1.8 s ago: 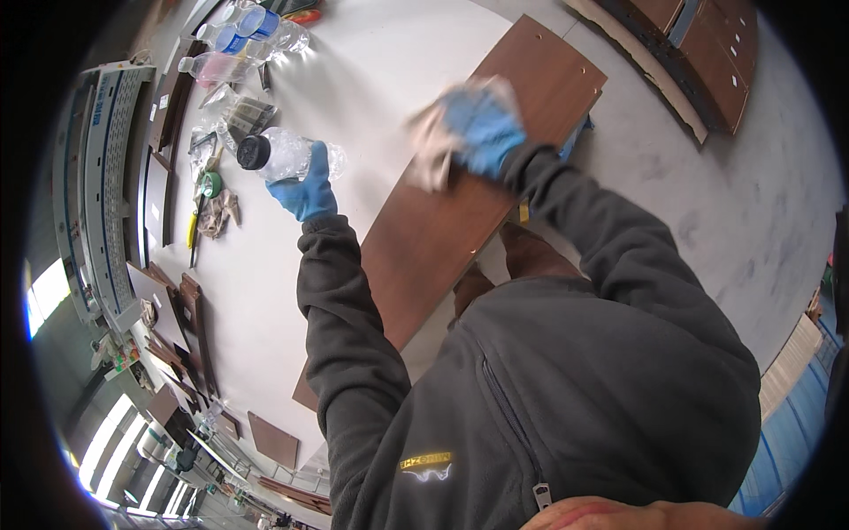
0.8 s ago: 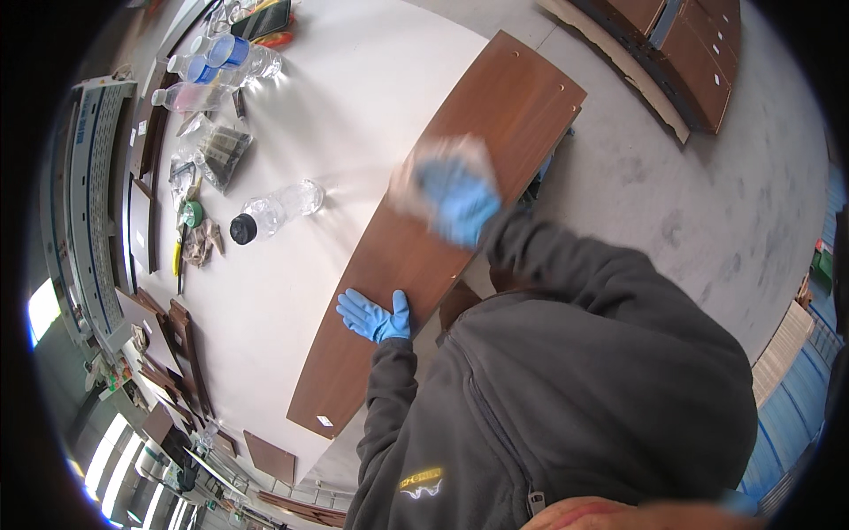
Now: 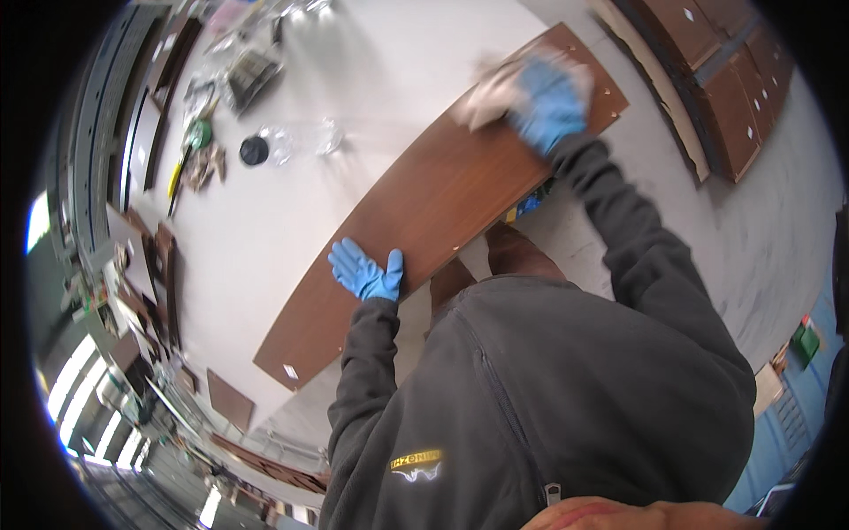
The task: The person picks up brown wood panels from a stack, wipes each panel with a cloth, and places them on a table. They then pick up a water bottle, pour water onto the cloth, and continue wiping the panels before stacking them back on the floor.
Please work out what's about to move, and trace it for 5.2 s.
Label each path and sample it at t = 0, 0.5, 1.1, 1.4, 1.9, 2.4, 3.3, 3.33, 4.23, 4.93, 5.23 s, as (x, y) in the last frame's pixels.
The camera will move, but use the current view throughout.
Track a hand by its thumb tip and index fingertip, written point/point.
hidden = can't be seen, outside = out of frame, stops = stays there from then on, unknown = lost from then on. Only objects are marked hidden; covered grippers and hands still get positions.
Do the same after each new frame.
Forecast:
long brown wood panel: (424, 205) (398, 237) (337, 296) (310, 323) (324, 314) (345, 289) (371, 259) (369, 244) (395, 261) stops
beige wiping cloth: (511, 90) (420, 169) (280, 334) (272, 373) (296, 363) (391, 247) (327, 301) (332, 316) (374, 208) (579, 40) (574, 83)
left hand: (398, 252)/(344, 239) (339, 293)/(309, 294) (308, 378)/(297, 380) (300, 391)/(295, 387) (283, 370)/(271, 371) (289, 356)/(276, 361) (288, 356)/(274, 363) (288, 355)/(272, 363) (350, 309)/(309, 311) unknown
right hand: (516, 101)/(518, 82) (434, 187)/(420, 154) (295, 344)/(274, 325) (286, 382)/(269, 373) (318, 383)/(301, 384) (383, 263)/(383, 240) (346, 288)/(341, 278) (336, 310)/(333, 292) (374, 222)/(374, 214) (572, 42)/(582, 29) (548, 80)/(563, 70)

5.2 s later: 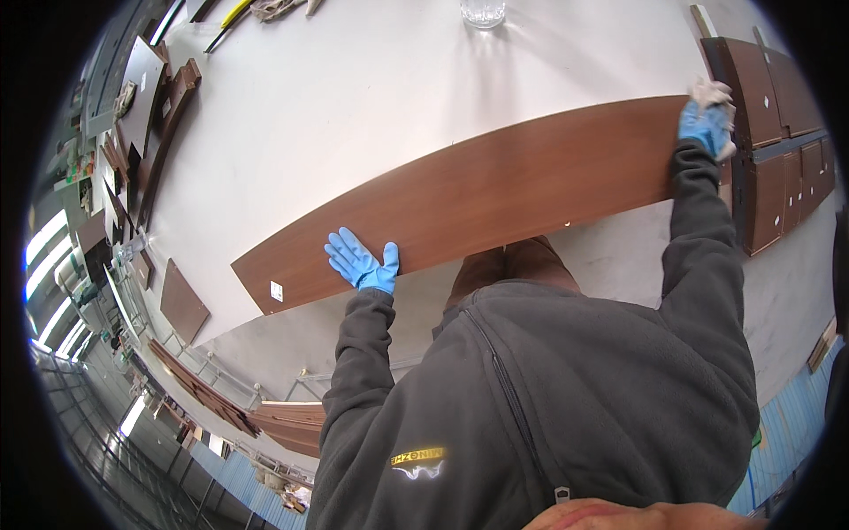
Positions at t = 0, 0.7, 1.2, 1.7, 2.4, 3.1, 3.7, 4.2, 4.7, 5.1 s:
long brown wood panel: (488, 189) (442, 198) (388, 212) (411, 203) (448, 253) (426, 214) (497, 160) (548, 147) stops
beige wiping cloth: (714, 106) (348, 215) (267, 306) (302, 303) (519, 237) (480, 138) (450, 163) (692, 56) (641, 50) (634, 115)
left hand: (394, 244)/(341, 229) (342, 275)/(360, 267) (350, 277)/(370, 269) (336, 271)/(351, 253) (316, 320)/(335, 312) (343, 217)/(323, 221) (313, 203)/(311, 185) (426, 189)/(386, 168) unknown
right hand: (697, 92)/(706, 92) (355, 242)/(344, 206) (282, 316)/(264, 312) (296, 285)/(299, 282) (543, 252)/(523, 232) (509, 133)/(486, 102) (444, 222)/(438, 178) (668, 57)/(688, 47) (656, 64)/(663, 50) (621, 141)/(633, 125)

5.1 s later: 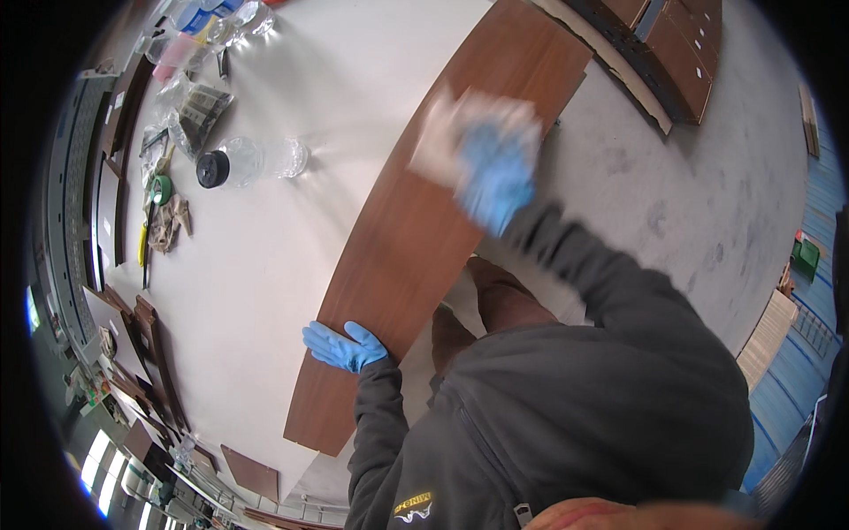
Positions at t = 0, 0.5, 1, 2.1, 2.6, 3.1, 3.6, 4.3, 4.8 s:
long brown wood panel: (418, 219) (418, 219) (418, 219) (355, 329) (347, 352) (352, 345) (350, 348) (369, 306) (371, 296)
beige wiping cloth: (464, 135) (559, 28) (451, 145) (289, 392) (320, 448) (385, 292) (322, 447) (374, 316) (324, 424)
left hand: (348, 320)/(312, 322) (348, 321)/(313, 323) (351, 321)/(314, 322) (344, 430)/(346, 438) (342, 455)/(337, 434) (336, 443)/(329, 437) (332, 463)/(333, 433) (332, 440)/(332, 428) (330, 439)/(333, 427)
right hand: (468, 169)/(471, 144) (553, 46)/(564, 27) (477, 165)/(463, 135) (311, 401)/(287, 388) (340, 451)/(322, 448) (365, 305)/(372, 270) (338, 450)/(323, 447) (384, 331)/(370, 317) (348, 434)/(327, 423)

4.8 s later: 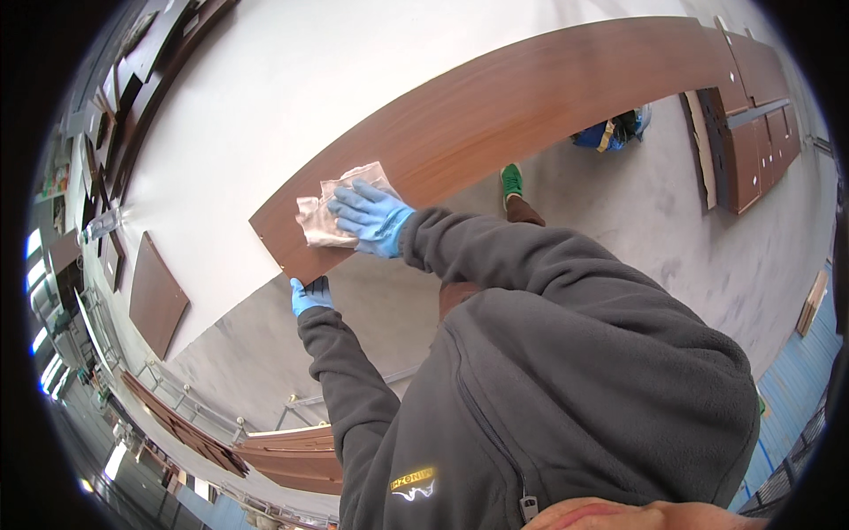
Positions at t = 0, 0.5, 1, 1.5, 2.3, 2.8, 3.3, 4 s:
long brown wood panel: (478, 122) (497, 104) (549, 89) (556, 106) (556, 116) (566, 113) (553, 107) (601, 93)
beige wiping cloth: (338, 209) (616, 68) (461, 82) outside outside (689, 13) outside outside
left hand: (290, 279)/(302, 267) (301, 271)/(318, 271) (397, 201)/(420, 192) (403, 202)/(420, 192) (395, 210)/(415, 201) (394, 212)/(412, 202) (390, 207)/(409, 198) (383, 221)/(400, 209)
right hand: (360, 242)/(342, 211) (602, 85)/(617, 70) (485, 115)/(467, 78) outside outside (696, 17)/(699, 20) outside (743, 48)/(736, 60)

